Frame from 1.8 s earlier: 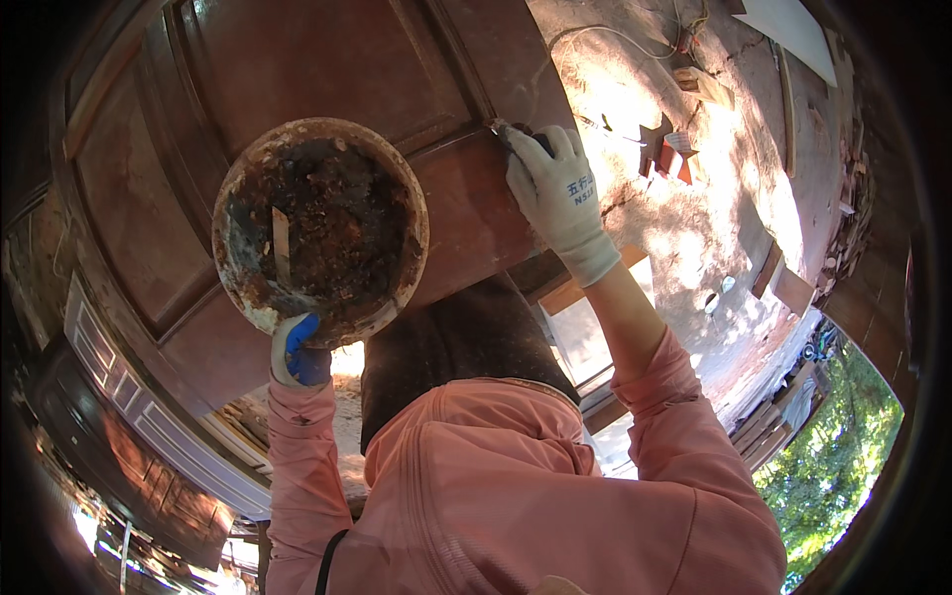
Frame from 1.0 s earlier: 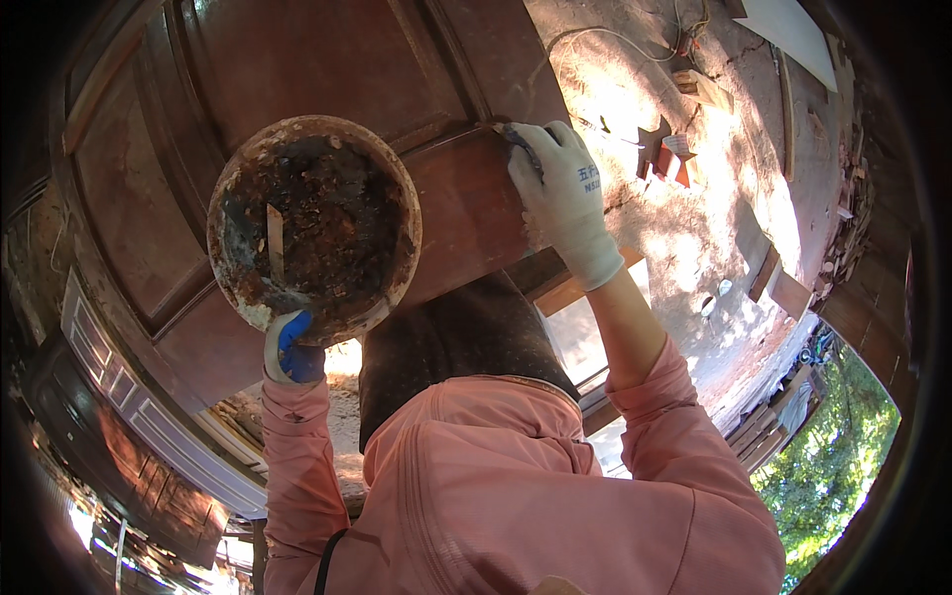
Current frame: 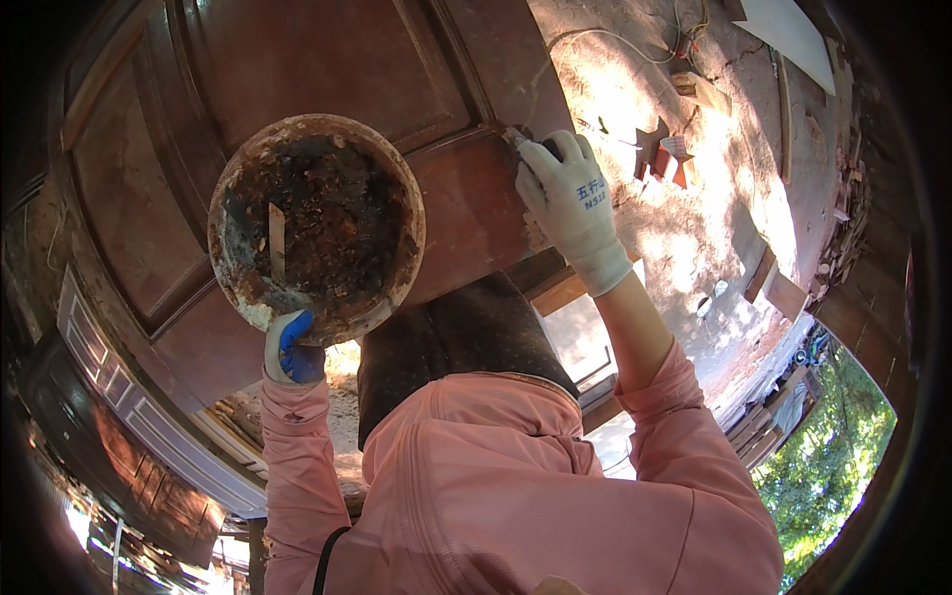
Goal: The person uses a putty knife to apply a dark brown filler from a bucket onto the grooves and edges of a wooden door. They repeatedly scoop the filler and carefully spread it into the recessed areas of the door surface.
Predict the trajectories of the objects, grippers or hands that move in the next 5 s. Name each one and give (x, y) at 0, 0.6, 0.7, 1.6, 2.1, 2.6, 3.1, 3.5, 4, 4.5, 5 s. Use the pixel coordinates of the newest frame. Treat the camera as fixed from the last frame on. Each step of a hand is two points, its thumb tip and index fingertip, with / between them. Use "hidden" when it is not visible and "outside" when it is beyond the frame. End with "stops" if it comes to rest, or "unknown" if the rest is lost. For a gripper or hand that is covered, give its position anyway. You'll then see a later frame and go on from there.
round bucket of brown filler: (317, 229) (318, 229) (319, 227) (329, 218) (327, 218) (325, 219) (321, 215) (324, 212) (322, 218) (335, 206) (317, 207)
narrow putty knife: (515, 137) (504, 128) (500, 127) hidden hidden hidden hidden hidden (581, 229) (539, 261) (626, 193)
left hand: (295, 327)/(305, 306) (302, 329)/(307, 309) (301, 329)/(305, 309) (304, 330)/(312, 313) (302, 326)/(308, 311) (314, 324)/(307, 305) (292, 312)/(299, 297) (294, 311)/(301, 296) (305, 307)/(310, 298) (323, 296)/(316, 277) (295, 288)/(302, 264)
right hand: (524, 169)/(522, 145) (517, 153)/(515, 131) (513, 153)/(511, 130) (498, 107)/(485, 95) (500, 114)/(494, 105) (484, 90)/(483, 78) (460, 109)/(454, 100) (475, 98)/(479, 85) (613, 235)/(594, 214) (568, 280)/(542, 254) (650, 210)/(616, 180)

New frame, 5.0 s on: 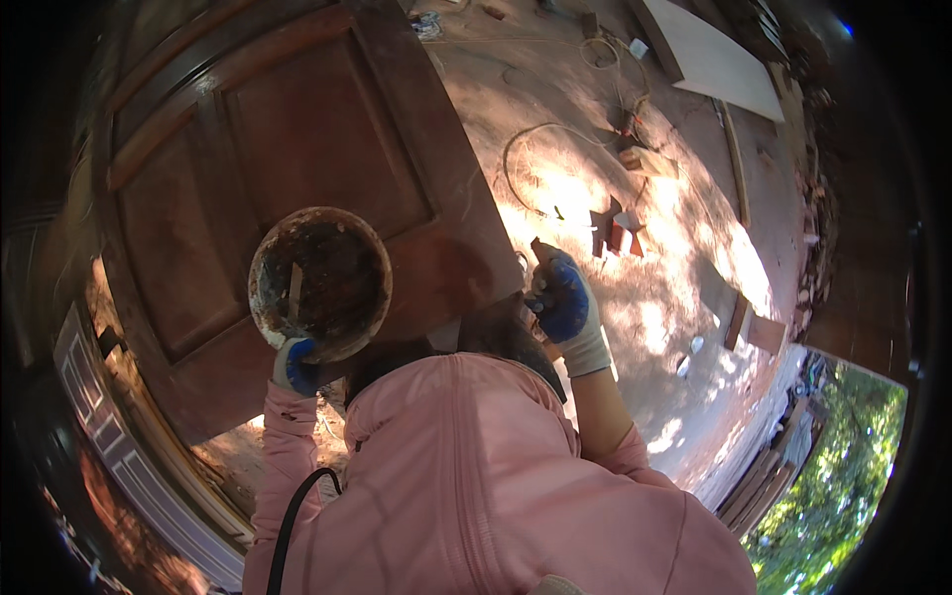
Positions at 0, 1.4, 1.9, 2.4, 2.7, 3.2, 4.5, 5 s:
round bucket of brown filler: (320, 284) (306, 166) (317, 188) (320, 192) (323, 192) (323, 188) (322, 174) (323, 179)
narrow putty knife: (540, 254) (516, 12) outside (362, 27) (363, 33) stops
left hand: (298, 347)/(305, 328) (351, 185)/(333, 175) (368, 216)/(362, 209) (376, 215)/(364, 211) (373, 213)/(371, 208) (375, 213)/(371, 206) (375, 202)/(370, 195) (376, 205)/(373, 203)
right hand: (558, 263)/(534, 247) (531, 7)/(516, 13) outside (377, 22)/(361, 21) (379, 30)/(362, 28) (380, 39)/(367, 36) (380, 26)/(367, 29) (376, 31)/(371, 31)

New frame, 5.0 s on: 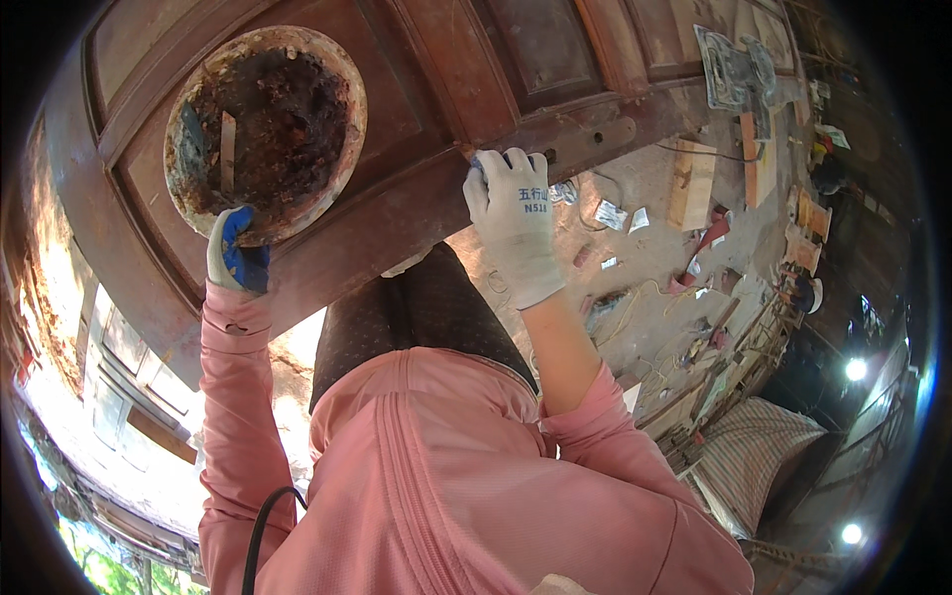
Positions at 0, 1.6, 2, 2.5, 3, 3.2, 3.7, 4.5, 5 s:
round bucket of brown filler: (265, 135) (233, 149) (229, 150) (235, 150) (259, 139) (270, 137) (313, 151) (361, 136) (390, 144)
narrow putty knife: (472, 155) (522, 128) (520, 117) (518, 133) (482, 145) (473, 147) (440, 156) (427, 135) (419, 123)
left hand: (234, 218)/(235, 213) (213, 232)/(215, 225) (212, 231)/(213, 223) (213, 229)/(215, 224) (229, 227)/(233, 218) (243, 224)/(250, 216) (284, 247)/(291, 233) (337, 250)/(301, 193) (354, 263)/(302, 183)
right hand: (477, 171)/(481, 162) (544, 148)/(535, 132) (547, 131)/(531, 116) (535, 143)/(525, 141) (488, 162)/(492, 155) (485, 169)/(491, 167) (474, 171)/(471, 154) (399, 131)/(420, 141) (424, 117)/(439, 133)

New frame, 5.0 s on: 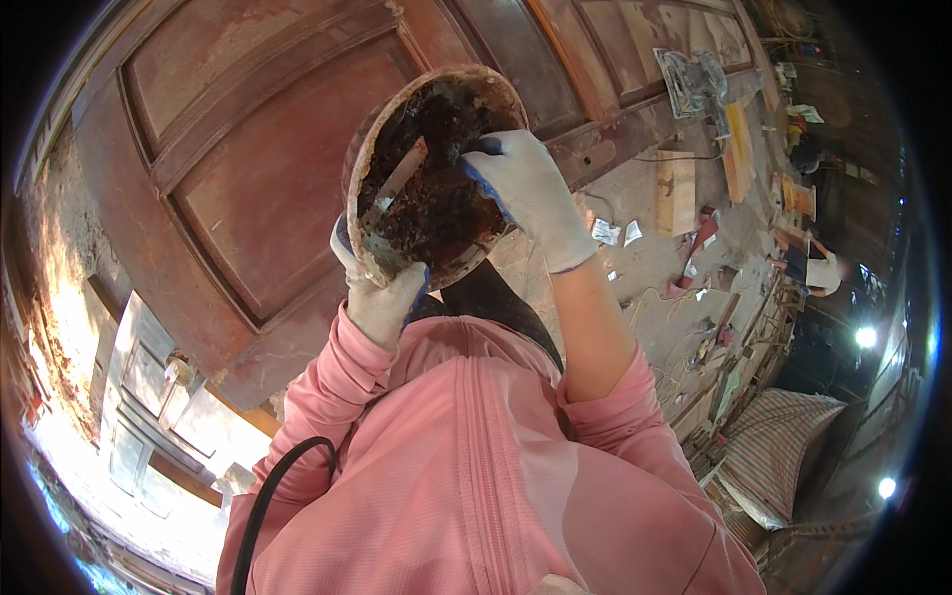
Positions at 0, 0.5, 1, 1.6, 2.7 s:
round bucket of brown filler: (436, 178) (436, 170) (311, 152) (269, 166) (259, 165)
narrow putty knife: (463, 161) (502, 169) (587, 123) (600, 132) (614, 133)
left hand: (413, 272)/(362, 212) (424, 265)/(394, 221) (310, 221)/(310, 207) (274, 231)/(274, 208) (268, 227)/(263, 202)
right hand: (468, 156)/(476, 167) (530, 151)/(522, 164) (605, 131)/(593, 124) (606, 145)/(606, 132) (619, 143)/(617, 134)

